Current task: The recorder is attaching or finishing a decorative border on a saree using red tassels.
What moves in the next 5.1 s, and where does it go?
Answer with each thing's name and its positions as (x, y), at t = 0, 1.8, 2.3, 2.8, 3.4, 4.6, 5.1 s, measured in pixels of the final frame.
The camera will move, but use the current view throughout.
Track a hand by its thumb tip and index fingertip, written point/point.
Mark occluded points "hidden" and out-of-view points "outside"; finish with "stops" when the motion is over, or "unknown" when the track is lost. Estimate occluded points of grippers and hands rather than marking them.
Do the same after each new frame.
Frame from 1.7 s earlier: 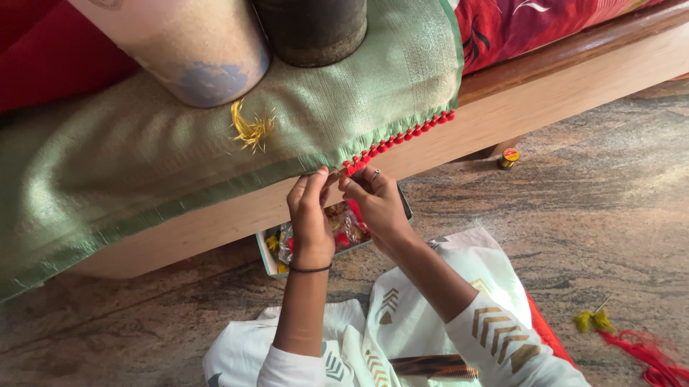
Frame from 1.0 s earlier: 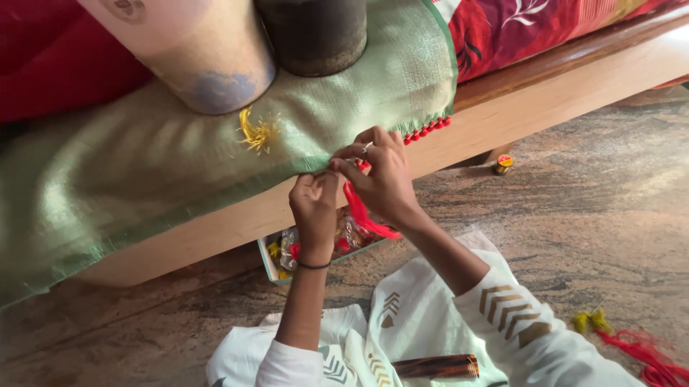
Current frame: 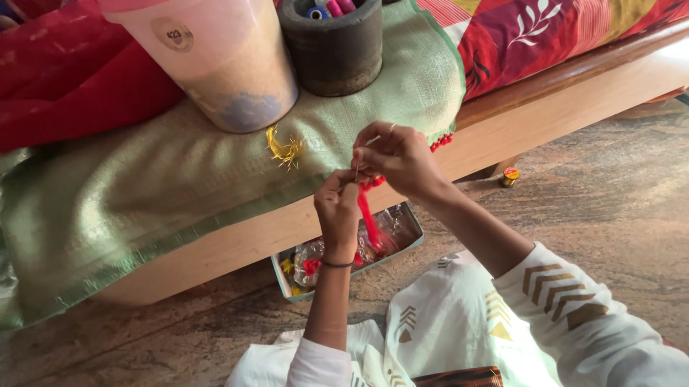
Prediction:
red silk thread bundle: (369, 220) (391, 93) (400, 99) (375, 247) (363, 235) (387, 217) (389, 208)
left hand: (355, 183)/(364, 180) (355, 187)/(373, 177) (364, 188)/(360, 169) (354, 193)/(345, 201) (349, 191)/(340, 195) (345, 181)/(362, 188) (367, 186)/(368, 183)

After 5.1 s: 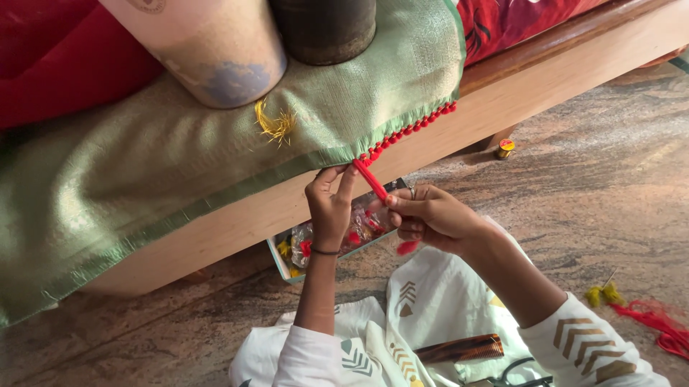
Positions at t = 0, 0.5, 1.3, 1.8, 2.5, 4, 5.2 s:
red silk thread bundle: (378, 189) (362, 196) (362, 200) (364, 212) (388, 197) (359, 231) (356, 198)
left hand: (355, 167)/(355, 163) (350, 166)/(357, 163) (344, 190)/(338, 167) (343, 167)/(352, 175) (349, 170)/(356, 167) (342, 180)/(347, 176) (340, 169)/(345, 181)
right hand: (393, 200)/(377, 209) (369, 212)/(365, 225) (351, 171)/(347, 176) (353, 181)/(344, 181) (392, 182)/(371, 200) (341, 166)/(342, 180) (397, 262)/(397, 254)

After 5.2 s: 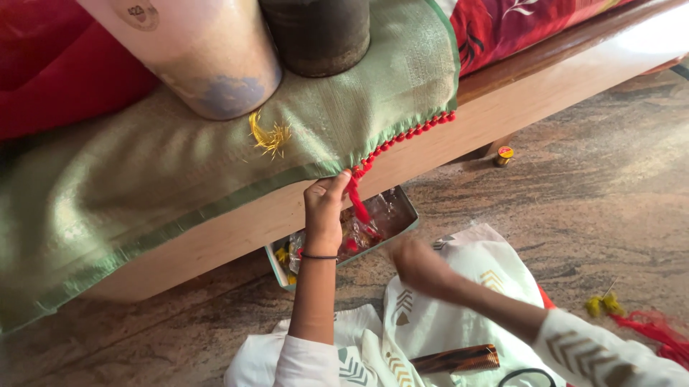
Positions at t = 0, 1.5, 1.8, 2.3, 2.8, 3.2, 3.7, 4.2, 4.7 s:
red silk thread bundle: (358, 204) (366, 221) (362, 205) (365, 220) (359, 209) (372, 231) (361, 209) (375, 235) (366, 227)
brown striped comb: (455, 360) hidden (424, 201) (419, 203) (446, 350) stops
left hand: (343, 175)/(348, 187) (344, 175)/(353, 178) (348, 177)/(353, 181) (348, 176)/(357, 186) (353, 192)/(364, 191) (361, 195)/(361, 195) (355, 182)/(358, 182) stops
right hand: (399, 269)/(399, 260) (405, 201)/(386, 194) (395, 186)/(385, 184) (395, 194)/(381, 198) (439, 303)/(427, 295) (354, 180)/(347, 189) (358, 194)/(347, 196) (359, 199)/(348, 201) (398, 200)/(387, 189)

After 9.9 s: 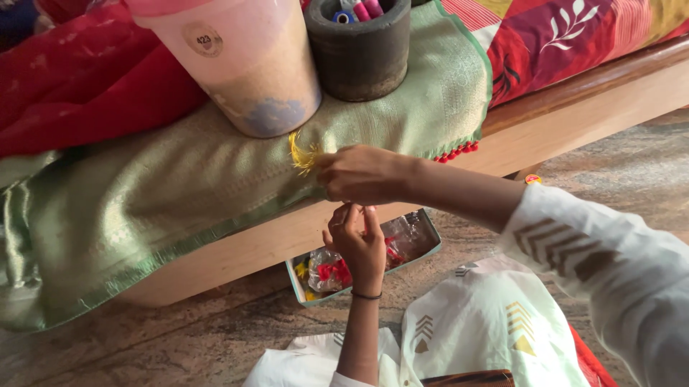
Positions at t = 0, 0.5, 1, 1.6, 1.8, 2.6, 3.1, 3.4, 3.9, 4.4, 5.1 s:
red silk thread bundle: (389, 249) (387, 240) (381, 237) (385, 240) (385, 240) (387, 246) (389, 249) (395, 250) (392, 247) (383, 242) (385, 241)
single gold thread strand: hidden (365, 191) (372, 205) (379, 209) (378, 206) (376, 204) (380, 202) (377, 201) (372, 199) stops
right hand: (339, 193)/(345, 189) (353, 178)/(342, 170) (375, 208)/(376, 199) (391, 211)/(385, 203) (380, 210)/(377, 207) (404, 204)/(391, 192) (394, 209)/(386, 203) (377, 212)/(373, 206) (373, 199)/(367, 194) (380, 204)/(378, 198) (384, 206)/(379, 203)

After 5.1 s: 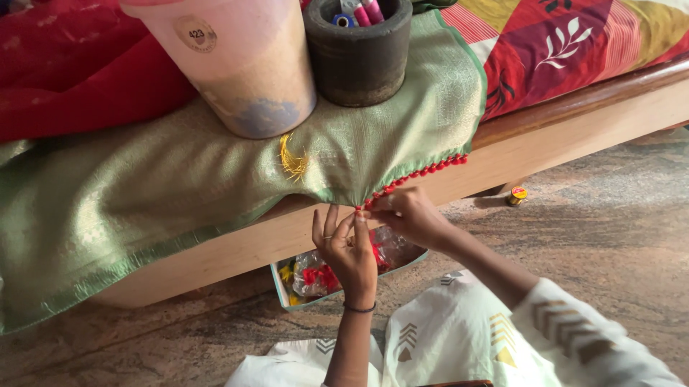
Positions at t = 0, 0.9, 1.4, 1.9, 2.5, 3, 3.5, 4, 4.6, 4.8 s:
red silk thread bundle: (376, 250) (380, 240) (366, 239) (383, 248) (361, 229) (381, 241) (381, 235) (383, 235) (382, 237) (388, 235)
single gold thread strand: (362, 211) (370, 206) (357, 216) (372, 207) (371, 206) (370, 205) (376, 204) (375, 202) (375, 203) hidden
left hand: (361, 218)/(364, 214) (372, 216)/(370, 209) (372, 216)/(369, 211) (373, 215)/(380, 212) (370, 210)/(364, 210) (368, 209)/(369, 215) (377, 208)/(371, 211) (370, 206)/(368, 198) stops
right hand: (377, 215)/(371, 211) (378, 201)/(370, 196) (377, 216)/(371, 203) (379, 217)/(375, 207) (386, 215)/(368, 200) (383, 205)/(384, 207) (384, 198)/(378, 200) (389, 197)/(383, 198) (384, 205)/(382, 198) (384, 207)/(380, 197)

